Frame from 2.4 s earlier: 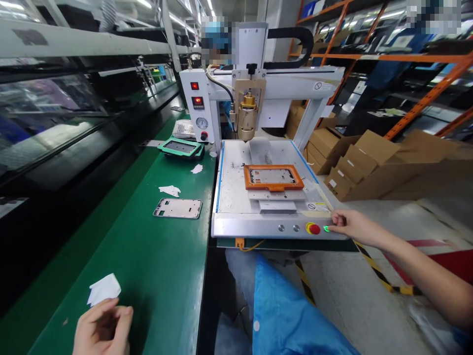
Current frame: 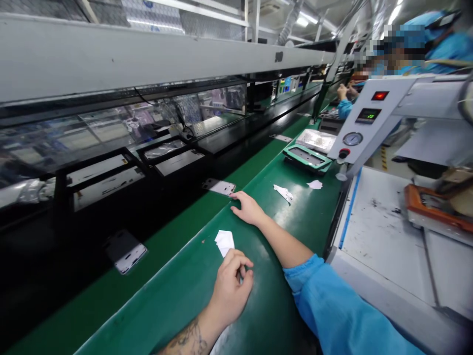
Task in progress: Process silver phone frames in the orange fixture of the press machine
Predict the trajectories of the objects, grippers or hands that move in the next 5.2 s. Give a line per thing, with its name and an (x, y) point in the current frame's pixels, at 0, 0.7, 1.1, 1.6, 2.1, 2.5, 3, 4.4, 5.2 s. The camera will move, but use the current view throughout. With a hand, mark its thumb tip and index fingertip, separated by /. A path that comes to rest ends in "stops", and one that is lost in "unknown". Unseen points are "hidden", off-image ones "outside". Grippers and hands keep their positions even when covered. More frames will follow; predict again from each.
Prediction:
silver phone frame: (220, 186) (321, 153) stops
silver phone frame: (126, 250) (126, 250) (144, 236) (150, 232) (156, 229) (244, 253) (304, 263) (327, 264) (330, 259)
left hand: (249, 270)/(254, 271) (181, 236)/(173, 225) (165, 234)/(159, 234) (167, 234)/(162, 242) (164, 233)/(151, 225) (220, 256)/(215, 242) (265, 263)/(260, 247) (279, 262)/(277, 249) (280, 260)/(277, 247)
right hand: (233, 208)/(229, 197) (244, 206)/(242, 206) (244, 205)/(242, 205) (242, 209)/(240, 210) (209, 285)/(205, 252) (252, 300)/(245, 271) outside unknown

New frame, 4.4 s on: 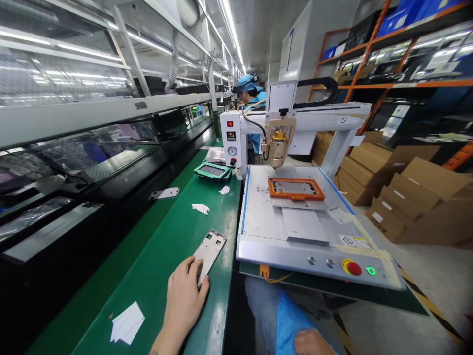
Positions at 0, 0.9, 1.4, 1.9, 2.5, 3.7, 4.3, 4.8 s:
silver phone frame: (296, 188) (296, 188) (296, 188) (296, 188) (298, 201) hidden (209, 227) (209, 227)
silver phone frame: (206, 256) (205, 253) (206, 255) (206, 254) (206, 253) (193, 260) (182, 283) (209, 295)
orange hinged fixture lid: (296, 188) (296, 188) (300, 201) (303, 184) stops

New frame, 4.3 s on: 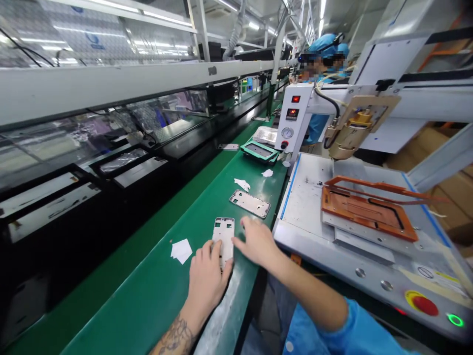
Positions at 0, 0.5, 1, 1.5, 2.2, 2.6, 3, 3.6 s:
silver phone frame: (222, 242) (245, 259) (340, 239) (356, 220) (367, 213) (360, 206) (358, 206) (356, 181)
left hand: (226, 259)/(220, 243) (206, 249)/(198, 241) (212, 249)/(202, 242) stops
right hand: (234, 233)/(240, 222) (256, 279)/(250, 252) (356, 252)/(344, 228) (362, 236)/(358, 214) (372, 225)/(372, 203) (361, 214)/(350, 196) (365, 216)/(357, 199) (427, 275)/(423, 263)

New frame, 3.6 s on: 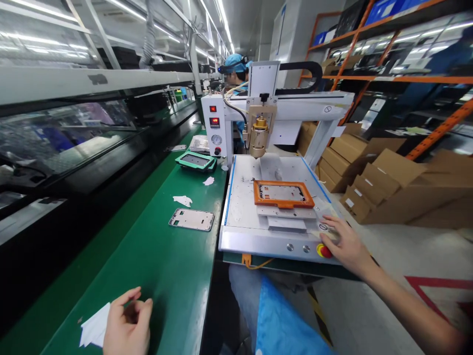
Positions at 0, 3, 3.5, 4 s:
silver phone frame: hidden (26, 273) (35, 266) (37, 257)
left hand: (151, 293)/(137, 289) (107, 282)/(106, 276) (72, 253)/(4, 270) (70, 255)/(14, 259)

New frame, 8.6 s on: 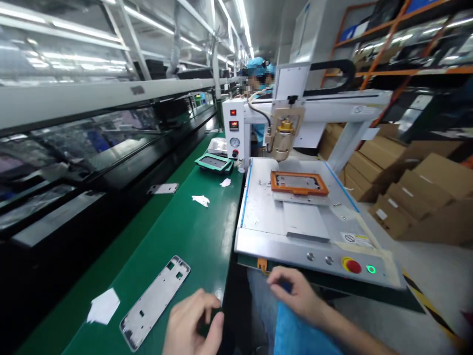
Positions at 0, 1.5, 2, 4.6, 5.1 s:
silver phone frame: (299, 182) (310, 189) (194, 224) (197, 222) (197, 222)
silver phone frame: (155, 301) (140, 304) (127, 308) (289, 196) (289, 196)
left hand: (220, 307)/(222, 308) (176, 303)/(167, 286) (154, 305)/(140, 288) (158, 309)/(147, 298) (162, 302)/(163, 294)
right hand: (270, 281)/(268, 284) (309, 202)/(304, 181) (193, 248)/(190, 226) unknown

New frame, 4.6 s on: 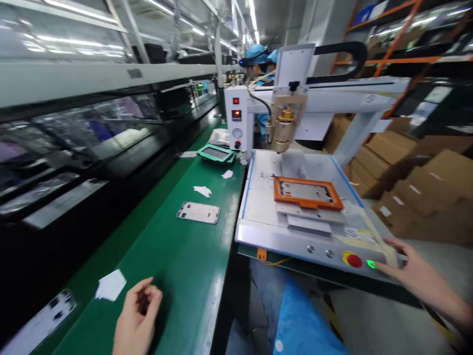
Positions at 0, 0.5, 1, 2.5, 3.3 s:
silver phone frame: (198, 212) (198, 212) (151, 204) (134, 187) (134, 187)
silver phone frame: (38, 323) (38, 323) (38, 323) (71, 273) (81, 262)
left hand: (160, 292)/(150, 281) (163, 286)/(164, 278) (169, 289)/(172, 275) (189, 302)/(179, 309) (189, 301)/(183, 308)

